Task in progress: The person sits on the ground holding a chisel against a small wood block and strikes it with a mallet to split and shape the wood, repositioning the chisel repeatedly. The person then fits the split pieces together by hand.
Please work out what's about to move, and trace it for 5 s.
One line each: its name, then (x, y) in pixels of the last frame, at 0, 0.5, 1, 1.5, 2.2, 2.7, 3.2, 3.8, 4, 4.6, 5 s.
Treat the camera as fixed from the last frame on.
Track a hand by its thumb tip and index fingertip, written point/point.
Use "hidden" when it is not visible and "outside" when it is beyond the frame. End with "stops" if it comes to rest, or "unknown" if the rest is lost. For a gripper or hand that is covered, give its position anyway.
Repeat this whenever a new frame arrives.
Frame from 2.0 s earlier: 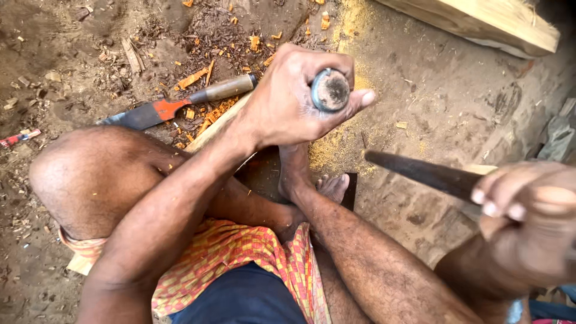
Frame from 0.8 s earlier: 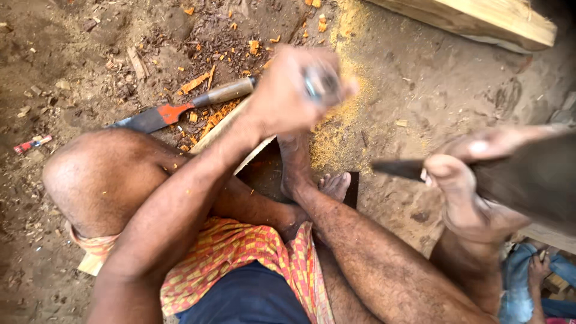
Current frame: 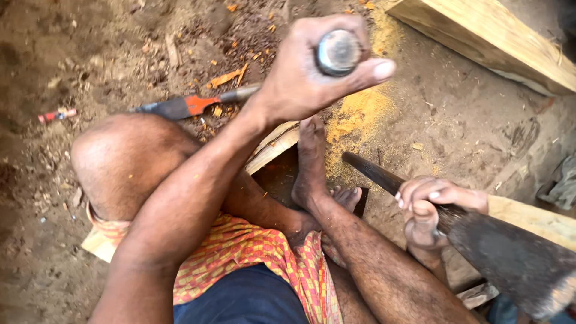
dark-handled narrow chisel: (337, 53) (366, 79) (359, 104) (366, 101) (354, 111) (348, 113) (336, 91) (323, 73) (328, 75) (338, 71) (352, 72)
long-handled adze used as a mallet: (445, 216) (448, 212) (434, 158) (430, 144) (412, 140) (435, 192) (440, 212) (463, 215) (460, 213) (450, 118) (504, 64)
left hand: (393, 70)/(366, 63) (407, 106)/(378, 93) (396, 128)/(366, 114) (382, 123)/(382, 107) (371, 136)/(374, 117) (397, 116)/(368, 111) (353, 101)/(329, 107) (368, 79)/(339, 88) (378, 81)/(343, 90) (394, 88)/(377, 68) (395, 91)/(360, 86)
right hand: (424, 215)/(442, 197) (428, 208)/(448, 194) (393, 177)/(415, 150) (382, 153)/(398, 137) (388, 150)/(395, 145) (398, 169)/(423, 172) (415, 190)/(441, 193) (444, 201)/(469, 201) (436, 202)/(462, 201) (421, 154)/(445, 117) (445, 105)/(460, 82)

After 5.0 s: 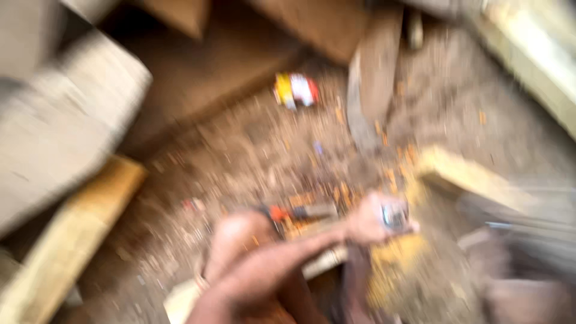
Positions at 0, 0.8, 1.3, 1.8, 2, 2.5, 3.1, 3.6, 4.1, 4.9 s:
dark-handled narrow chisel: (392, 215) (376, 228) (390, 218) (390, 235) (409, 213) (381, 212) (378, 207) (421, 218) (285, 194) (296, 195)
long-handled adze used as a mallet: (513, 229) (422, 256) (465, 320) (438, 307) (443, 309) outside outside outside outside (478, 315)
left hand: (425, 233)/(399, 225) (399, 242)/(412, 227) (423, 225)/(401, 219) (418, 251)/(394, 243) (439, 224)/(418, 213) (402, 251)/(389, 221) (411, 221)/(389, 215) (448, 241)/(430, 226) (333, 189)/(342, 171) (355, 287)/(352, 242)
right hand: (472, 254)/(481, 237) (406, 259)/(420, 236) (443, 291)/(459, 294) (407, 277)/(420, 285) (409, 285)/(423, 290) (344, 259)/(353, 259) (350, 258)/(359, 258) (353, 249)/(360, 248) (361, 247)/(366, 244) (341, 257)/(360, 236)

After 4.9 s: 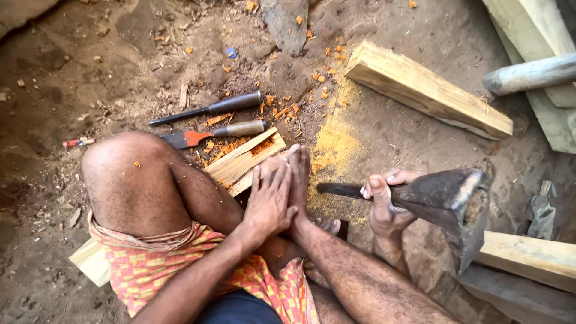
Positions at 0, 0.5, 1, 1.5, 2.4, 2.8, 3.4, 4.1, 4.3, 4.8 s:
long-handled adze used as a mallet: (400, 193) (388, 194) (414, 168) (402, 110) (374, 146) (394, 176) (394, 220) (413, 173) (413, 182) (415, 171)
thin split strip of wood: (255, 142) (255, 142) (255, 142) (255, 142) (255, 142) (261, 140) (271, 137) (269, 137) stops
left hand: (292, 196)/(283, 153) (278, 169)/(264, 118) (273, 160)/(264, 118) (258, 164)/(249, 136) (257, 166)/(252, 139) (286, 134)/(288, 119) (275, 139)/(284, 131) (272, 142)/(279, 128) (271, 146)/(277, 128) (267, 148)/(271, 129)
right hand: (275, 171)/(292, 146) (280, 166)/(289, 152) (335, 144)/(347, 132) (338, 129)/(341, 115) (326, 141)/(324, 128) (340, 161)/(349, 154) (349, 198)/(355, 192) (360, 167)/(366, 167) stops

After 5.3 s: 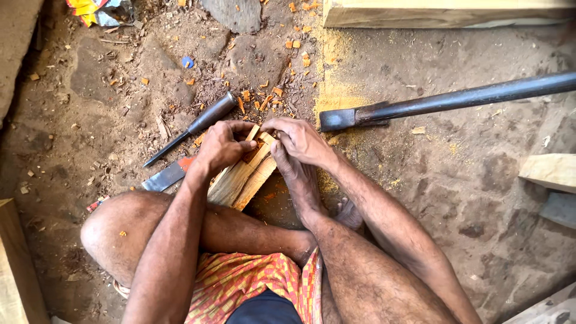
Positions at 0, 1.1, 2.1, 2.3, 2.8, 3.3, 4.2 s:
left hand: (261, 142)/(256, 120) (251, 143)/(261, 104) (256, 145)/(267, 115) (255, 149)/(271, 113) (256, 159)/(267, 117) (257, 158)/(268, 116) (260, 154)/(272, 117)
right hand: (280, 131)/(263, 129) (291, 146)/(272, 131) (266, 135)/(268, 134) (270, 135)/(268, 133) (273, 132)/(267, 133) (276, 136)/(267, 138) (282, 149)/(266, 134)

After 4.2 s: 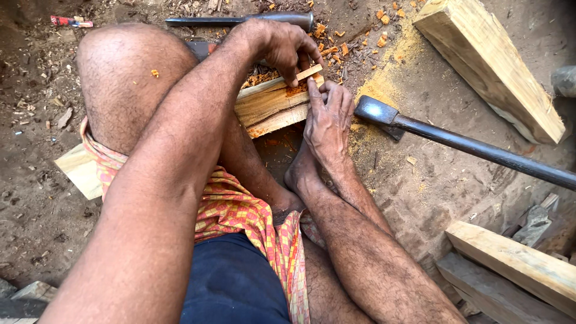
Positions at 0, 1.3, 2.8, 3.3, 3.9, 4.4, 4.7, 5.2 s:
thin split strip of wood: (308, 72) (283, 82) (297, 79) (311, 73) (307, 75) (305, 75) (304, 77) (308, 71)
left hand: (300, 94)/(328, 67) (317, 80)/(331, 67) (324, 78)/(334, 69) (317, 73)/(325, 65) (305, 122)/(315, 56) (305, 115)/(313, 58) (306, 115)/(309, 61) (318, 105)/(326, 47)
right hand: (313, 104)/(311, 79) (296, 96)/(293, 89) (333, 78)/(334, 77) (334, 81)/(322, 64) (332, 92)/(314, 69) (328, 84)/(310, 68) (331, 91)/(310, 71) (308, 69)/(302, 64)

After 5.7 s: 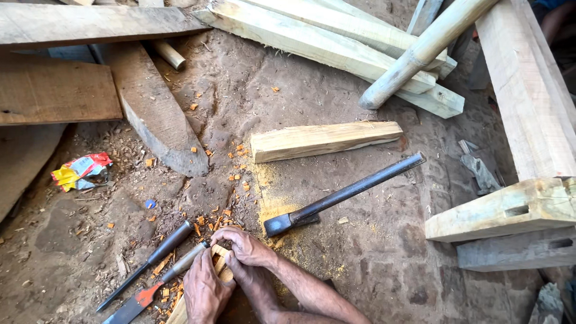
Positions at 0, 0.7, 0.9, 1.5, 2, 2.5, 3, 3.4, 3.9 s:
thin split strip of wood: (215, 249) (214, 254) (216, 255) (213, 255) (209, 260) (208, 263) (211, 259) (212, 256) (214, 255)
left hand: (237, 270)/(208, 233) (237, 265)/(212, 239) (233, 274)/(211, 244) (234, 269)/(211, 238) (234, 281)/(205, 246) (193, 276)/(201, 257) (203, 271)/(203, 251) (211, 259)/(204, 240) (233, 283)/(206, 245)
right hand: (219, 247)/(211, 243) (218, 253)/(212, 245) (219, 259)/(214, 249) (218, 253)/(214, 248) (218, 251)/(214, 248) (236, 250)/(217, 248) (223, 254)/(217, 248) (225, 252)/(218, 240) (229, 251)/(217, 246)

